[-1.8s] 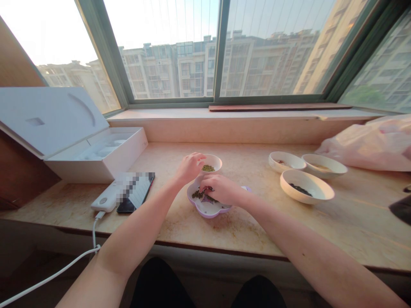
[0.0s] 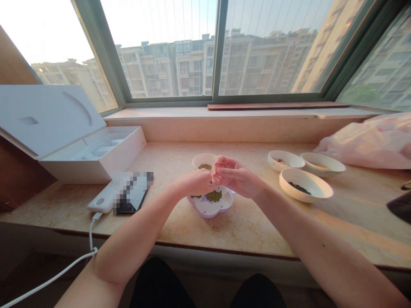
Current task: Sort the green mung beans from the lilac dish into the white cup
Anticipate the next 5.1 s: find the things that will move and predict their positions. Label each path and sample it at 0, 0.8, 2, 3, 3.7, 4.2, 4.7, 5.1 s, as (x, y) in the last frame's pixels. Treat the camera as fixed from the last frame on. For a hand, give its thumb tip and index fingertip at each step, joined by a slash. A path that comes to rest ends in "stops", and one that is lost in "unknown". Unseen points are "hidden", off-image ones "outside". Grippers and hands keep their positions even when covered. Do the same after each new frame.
pinch of green mung beans: hidden (216, 192) (219, 174) (211, 168) (211, 168) (204, 160) hidden hidden
left hand: (215, 187)/(213, 188) (211, 193)/(217, 196) (221, 177)/(220, 179) (211, 166)/(208, 169) (212, 168)/(208, 170) (205, 161)/(207, 163) stops
right hand: (218, 171)/(216, 167) (210, 167)/(214, 164) (216, 166)/(213, 164) (201, 197)/(197, 194) (203, 199)/(196, 196) (202, 194)/(195, 196) (202, 189)/(198, 196) (203, 185)/(198, 185)

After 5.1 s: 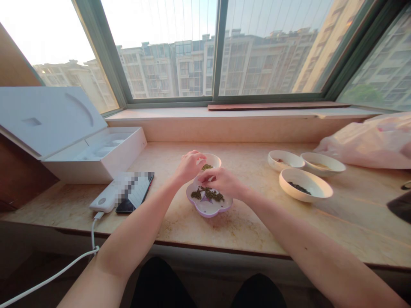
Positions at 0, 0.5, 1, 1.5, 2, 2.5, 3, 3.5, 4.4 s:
pinch of green mung beans: (203, 182) (215, 167) (222, 165) (217, 170) (207, 163) hidden hidden hidden hidden
pinch of green mung beans: hidden hidden hidden hidden hidden (215, 187) (217, 182) (219, 172) (211, 170)
left hand: (204, 161)/(207, 162) (207, 163)/(210, 167) (215, 171)/(215, 179) (214, 203)/(223, 195) (211, 191)/(216, 197) (214, 190)/(212, 194) (218, 184)/(214, 189) (223, 173)/(221, 175) (212, 168)/(208, 172)
right hand: (204, 185)/(199, 185) (217, 171)/(219, 165) (226, 167)/(231, 162) (219, 173)/(222, 168) (209, 163)/(205, 165) (213, 163)/(208, 163) (215, 165)/(211, 165) (215, 174)/(212, 178) (204, 194)/(200, 195)

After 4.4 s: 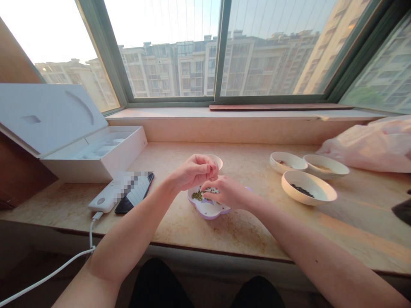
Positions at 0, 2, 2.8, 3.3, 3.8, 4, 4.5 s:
pinch of green mung beans: hidden hidden (203, 182) (217, 164) (218, 164) (219, 164) (214, 162)
left hand: (214, 169)/(209, 173) (206, 164)/(209, 167) (207, 164)/(210, 168) (209, 165)/(211, 172) (212, 167)/(213, 173) (213, 169)/(213, 177) unknown

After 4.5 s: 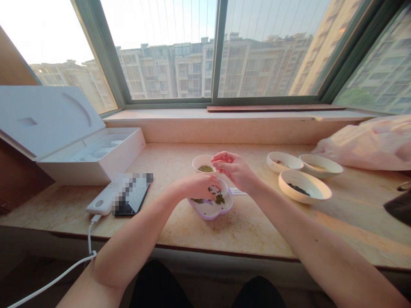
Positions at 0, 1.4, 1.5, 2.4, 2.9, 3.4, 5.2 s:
pinch of green mung beans: hidden hidden (218, 190) (217, 168) (214, 164) (212, 164) (209, 162)
right hand: (213, 164)/(214, 161) (213, 165)/(210, 166) (213, 166)/(210, 166) (213, 170)/(210, 172) (210, 170)/(207, 173) (203, 182)/(202, 184) (204, 196)/(197, 198)

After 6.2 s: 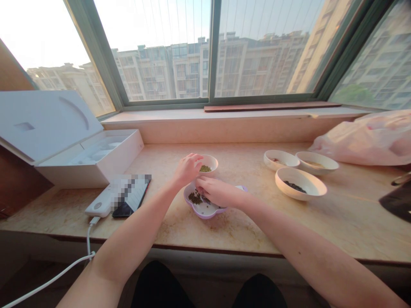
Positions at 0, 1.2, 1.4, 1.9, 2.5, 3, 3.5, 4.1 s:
pinch of green mung beans: hidden (200, 187) (198, 187) (198, 184) (213, 170) (215, 168) (205, 160) hidden
left hand: (200, 163)/(204, 160) (201, 164)/(205, 161) (201, 163)/(205, 161) (200, 163)/(205, 161) (208, 169)/(210, 170) (215, 188)/(214, 190) unknown
right hand: (202, 191)/(201, 195) (207, 188)/(197, 191) (205, 189)/(197, 192) (199, 188)/(195, 182) (216, 175)/(213, 162) (216, 174)/(214, 161) (207, 164)/(203, 163) (212, 165)/(206, 163)

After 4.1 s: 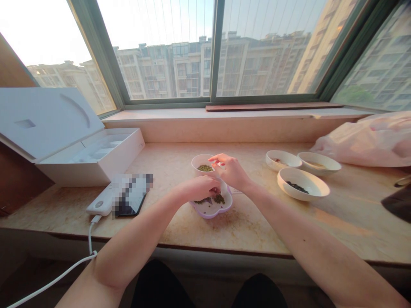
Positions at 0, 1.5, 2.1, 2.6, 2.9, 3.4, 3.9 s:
pinch of green mung beans: (215, 191) hidden (207, 164) (211, 163) (212, 157) (203, 162) hidden
right hand: (214, 165)/(208, 162) (214, 168)/(209, 166) (206, 180)/(203, 182) (200, 207)/(193, 197) (197, 206)/(192, 197) (195, 198)/(192, 200) (199, 190)/(200, 194)

